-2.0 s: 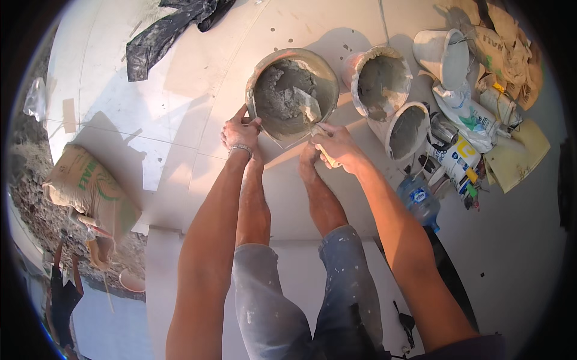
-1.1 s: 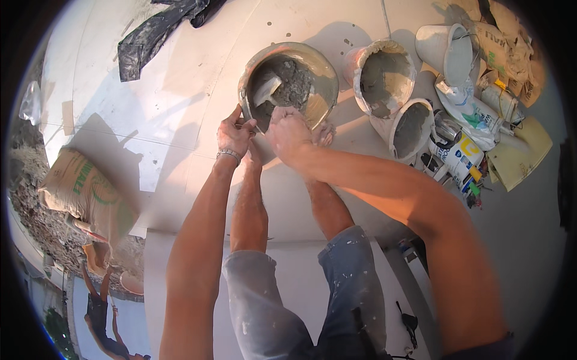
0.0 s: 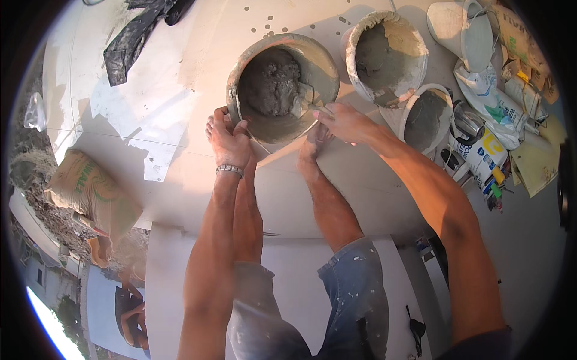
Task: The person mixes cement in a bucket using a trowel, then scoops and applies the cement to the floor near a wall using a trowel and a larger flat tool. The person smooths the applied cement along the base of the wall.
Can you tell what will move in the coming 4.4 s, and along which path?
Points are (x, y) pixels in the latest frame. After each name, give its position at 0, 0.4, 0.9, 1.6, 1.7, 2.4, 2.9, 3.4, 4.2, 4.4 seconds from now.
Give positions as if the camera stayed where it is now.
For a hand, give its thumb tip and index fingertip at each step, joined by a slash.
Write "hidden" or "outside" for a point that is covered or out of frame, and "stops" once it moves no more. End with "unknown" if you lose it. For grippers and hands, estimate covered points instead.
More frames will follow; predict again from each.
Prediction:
cement mixing bucket: (283, 88) (261, 87) (261, 89) (273, 91) (269, 90) (247, 72) stops
wooden-handled trowel: (311, 103) (273, 119) (281, 112) (280, 86) (275, 90) (293, 89) (310, 125) (313, 125) (289, 115) (317, 122)
left hand: (244, 123)/(233, 112) (229, 126)/(218, 114) (230, 126)/(219, 116) (238, 131)/(225, 118) (237, 131)/(224, 118) (194, 60)/(206, 35) (191, 64)/(202, 32) (193, 65)/(206, 32) (190, 64)/(202, 32) (191, 60)/(204, 28)
right hand: (315, 114)/(330, 118) (281, 111)/(277, 136) (300, 125)/(292, 128) (303, 102)/(293, 97) (300, 108)/(289, 103) (310, 137)/(315, 118) (331, 146)/(332, 134) (319, 167)/(321, 162) (298, 131)/(304, 114) (327, 141)/(331, 126)

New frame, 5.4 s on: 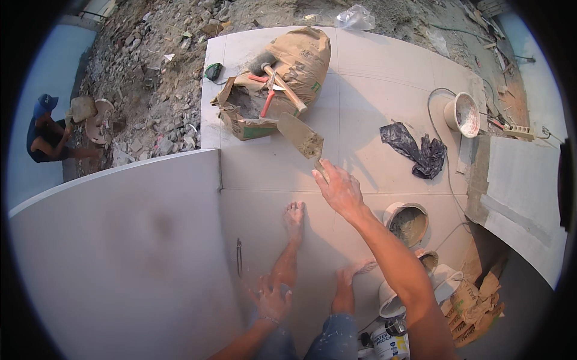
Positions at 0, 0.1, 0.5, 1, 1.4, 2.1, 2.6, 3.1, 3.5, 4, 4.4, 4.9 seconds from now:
cement mixing bucket: (408, 225) (408, 225) (408, 225) (408, 225) (408, 225) (408, 225) (408, 225) (408, 225) (409, 228) (417, 240) (396, 268) outside
wooden-handled trowel: (309, 150) (276, 119) (247, 100) (256, 105) (260, 104) (381, 219) (398, 234) (396, 243) (395, 243) (396, 247) (374, 274) outside
left hand: (289, 294)/(278, 277) (289, 291)/(275, 274) (288, 286)/(277, 275) (288, 283)/(280, 273) (284, 281)/(275, 269) (292, 284)/(286, 274) (305, 294)/(299, 284) (367, 230)/(362, 217) (380, 208)/(375, 201) (399, 214)/(395, 206) (408, 239)/(403, 231) outside/(368, 357)
right hand: (319, 176)/(326, 166) (284, 139)/(292, 132) (247, 113)/(257, 111) (254, 113)/(268, 115) (263, 113)/(278, 121) (381, 244)/(379, 246) (395, 239)/(390, 244) (389, 249)/(388, 251) (392, 240)/(385, 244) (395, 247)/(386, 250) (370, 276)/(363, 273) outside

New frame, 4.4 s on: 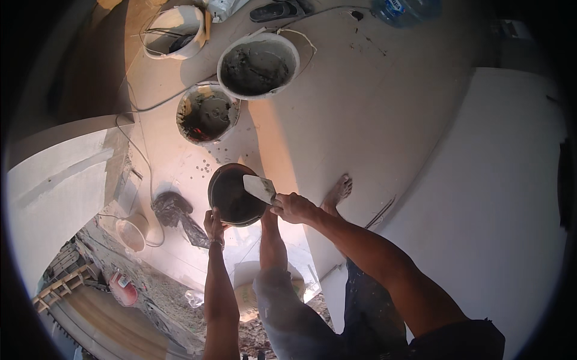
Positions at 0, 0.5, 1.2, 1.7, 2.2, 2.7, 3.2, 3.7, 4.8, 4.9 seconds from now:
cement mixing bucket: (238, 194) (410, 205) hidden hidden hidden hidden hidden hidden hidden hidden
wooden-handled trowel: (268, 194) (444, 197) hidden hidden hidden hidden hidden hidden hidden hidden
left hand: (215, 206)/(219, 213) (360, 226)/(344, 228) unknown
right hand: (273, 213)/(279, 203) (455, 233)/(447, 215) unknown

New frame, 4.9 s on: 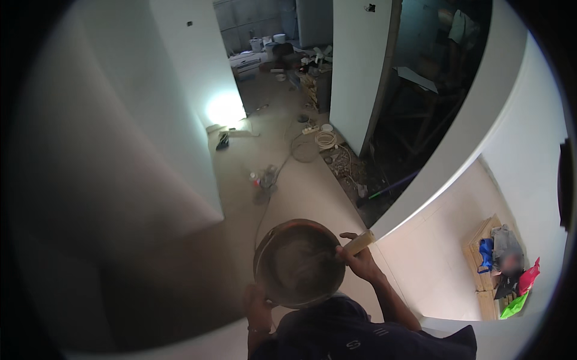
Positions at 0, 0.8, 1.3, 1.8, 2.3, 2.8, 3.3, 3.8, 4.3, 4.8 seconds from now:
cement mixing bucket: (299, 263) (272, 99) (274, 68) (263, 53) (256, 47) (247, 51) (244, 76) (243, 79) (242, 77) (241, 75)
wooden-handled trowel: (334, 253) (292, 98) (289, 68) (278, 52) (268, 44) (255, 49) (249, 74) stops
left hand: (258, 289)/(261, 292) (247, 106)/(248, 110) (255, 72)/(257, 75) (251, 55)/(252, 57) (248, 49)/(248, 50) (241, 52)/(242, 54) (239, 79)/(240, 81) (239, 83)/(240, 86) (239, 80)/(239, 81) (238, 76)/(238, 77)
right hand: (336, 251)/(342, 238) (295, 92)/(301, 94) (292, 63)/(296, 64) (278, 50)/(281, 50) (269, 42)/(270, 43) (255, 46)/(257, 48) (251, 71)/(252, 72) stops

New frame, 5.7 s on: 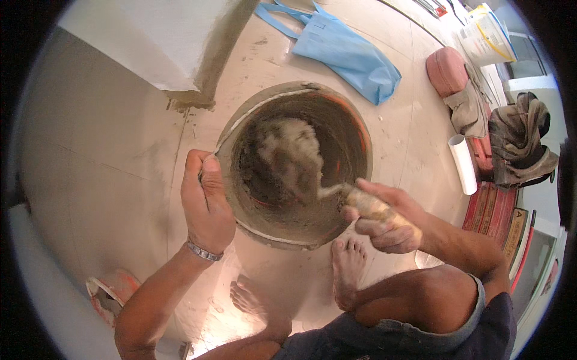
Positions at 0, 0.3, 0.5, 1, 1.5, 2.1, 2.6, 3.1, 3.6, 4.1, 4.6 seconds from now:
cement mixing bucket: (294, 165) (284, 169) (281, 168) (278, 169) (278, 170) (276, 171) (282, 173) (279, 174) (288, 175) (326, 169) (341, 171)
wooden-handled trowel: (335, 190) (368, 187) (340, 154) (307, 136) (308, 150) (265, 192) (255, 137) (312, 230) (307, 177) (357, 162) (374, 128)
left hand: (211, 158)/(217, 169) (202, 165)/(207, 174) (200, 157)/(203, 166) (203, 141)/(207, 153) (206, 136)/(208, 150) (203, 135)/(205, 147) (204, 138)/(206, 149) (204, 135)/(205, 147) (216, 132)/(216, 144) (291, 89)/(283, 91) (327, 100)/(317, 92)
right hand: (362, 182)/(349, 214) (410, 171)/(401, 184) (381, 142)/(397, 104) (316, 124)/(327, 115) (348, 164)/(369, 138) (304, 234)/(314, 208) (253, 150)/(263, 141) (357, 292)/(378, 275) (310, 186)/(326, 181) (394, 181)/(402, 177) (410, 155)/(407, 132)

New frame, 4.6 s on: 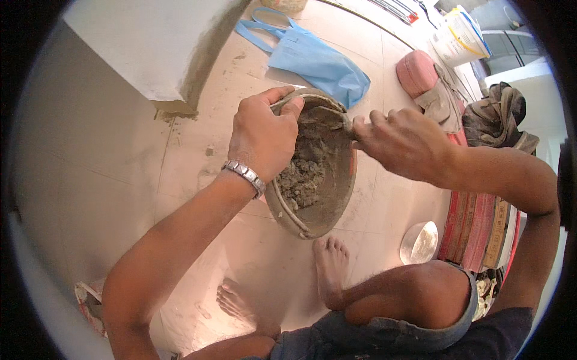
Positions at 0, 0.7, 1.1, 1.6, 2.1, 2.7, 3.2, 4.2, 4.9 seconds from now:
cement mixing bucket: (312, 164) (302, 170) (305, 174) (292, 166) (288, 163) (300, 170) (299, 172) (336, 182) (328, 180)
wooden-handled trowel: (341, 123) (324, 209) (313, 206) (361, 182) (333, 176) (323, 184) (318, 133) (353, 176) (324, 214)
left hand: (295, 101)/(288, 95) (279, 113)/(278, 103) (274, 120)/(275, 109) (260, 110)/(260, 104) (250, 103)/(250, 97) (267, 109)/(267, 102) (256, 120)/(257, 108) (321, 134)/(318, 118) (300, 128)/(304, 124)
right hand: (377, 145)/(372, 125) (335, 207)/(339, 221) (328, 198)/(323, 227) (399, 205)/(386, 187) (382, 234)/(368, 209) (369, 213)/(358, 202) (345, 179)/(339, 164) (380, 197)/(371, 176) (350, 217)/(338, 237)

